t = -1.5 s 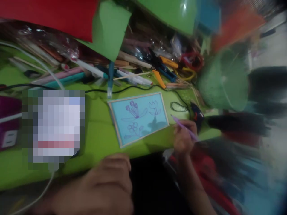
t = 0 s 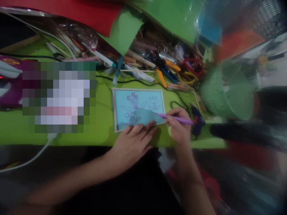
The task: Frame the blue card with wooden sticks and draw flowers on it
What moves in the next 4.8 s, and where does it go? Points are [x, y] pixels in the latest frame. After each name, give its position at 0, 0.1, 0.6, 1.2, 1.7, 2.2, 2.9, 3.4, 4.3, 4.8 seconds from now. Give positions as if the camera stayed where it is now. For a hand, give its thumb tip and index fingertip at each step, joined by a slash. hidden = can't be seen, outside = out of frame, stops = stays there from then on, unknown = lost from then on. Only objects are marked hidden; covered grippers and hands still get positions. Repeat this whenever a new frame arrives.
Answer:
purple pen: [177, 119] [173, 118] [169, 118] [168, 119] [168, 119] [167, 117] [168, 118] [168, 118] [167, 118] [164, 118]
right hand: [167, 116]/[168, 116] [164, 116]/[166, 115] [159, 116]/[162, 117] [158, 117]/[161, 118] [158, 117]/[160, 118] [159, 116]/[161, 117] [159, 117]/[162, 119] [158, 117]/[161, 118] [157, 117]/[160, 117] [155, 118]/[157, 118]

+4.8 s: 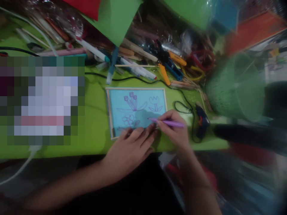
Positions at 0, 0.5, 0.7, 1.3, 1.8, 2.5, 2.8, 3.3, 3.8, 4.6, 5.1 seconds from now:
purple pen: [167, 122] [168, 122] [169, 122] [176, 119] [174, 122] [172, 122] [172, 122] [171, 121] [171, 122] [173, 122] [175, 122]
right hand: [157, 121]/[159, 122] [159, 121]/[161, 122] [160, 120]/[163, 122] [166, 117]/[168, 116] [163, 120]/[166, 120] [162, 120]/[166, 121] [162, 120]/[165, 120] [162, 119]/[165, 121] [162, 119]/[166, 121] [164, 118]/[167, 121] [167, 119]/[171, 122]

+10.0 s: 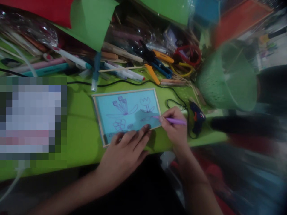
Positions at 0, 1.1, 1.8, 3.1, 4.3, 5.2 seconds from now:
purple pen: [170, 120] [170, 121] [172, 121] [166, 121] stops

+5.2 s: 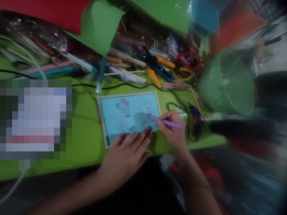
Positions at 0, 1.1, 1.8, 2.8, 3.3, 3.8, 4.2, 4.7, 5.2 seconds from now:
purple pen: [166, 122] [168, 125] [169, 126] [167, 126] [168, 125] [183, 123] [190, 124] [192, 126] [169, 128]
left hand: [147, 148]/[151, 135] [147, 148]/[151, 134] [147, 148]/[151, 134] [146, 148]/[151, 135] [147, 148]/[151, 135] [146, 148]/[151, 139] [134, 150]/[146, 144] [106, 138]/[113, 133] [106, 148]/[114, 145]
right hand: [158, 120]/[161, 121] [159, 124]/[162, 125] [159, 124]/[164, 127] [158, 124]/[162, 126] [159, 123]/[163, 125] [174, 118]/[178, 118] [183, 120]/[186, 120] [189, 125]/[187, 119] [162, 128]/[163, 127]

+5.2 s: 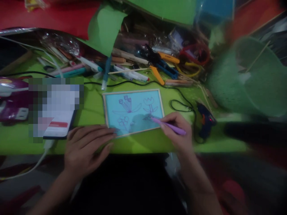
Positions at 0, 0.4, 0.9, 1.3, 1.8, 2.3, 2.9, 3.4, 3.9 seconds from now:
purple pen: [168, 125] [164, 125] [163, 125] [162, 126] [162, 125] [162, 125] [164, 125] [163, 125] [196, 121]
left hand: [108, 139]/[115, 137] [110, 138]/[116, 136] [110, 137]/[116, 137] [111, 137]/[116, 136] [110, 138]/[117, 136] [110, 137]/[116, 136] [110, 138]/[117, 136] [110, 138]/[118, 135] [99, 141]/[105, 138]
right hand: [161, 125]/[162, 123] [157, 124]/[159, 124] [156, 125]/[158, 124] [156, 125]/[158, 124] [156, 125]/[158, 124] [157, 125]/[158, 124] [157, 125]/[159, 124] [157, 124]/[160, 124] [194, 117]/[195, 119]

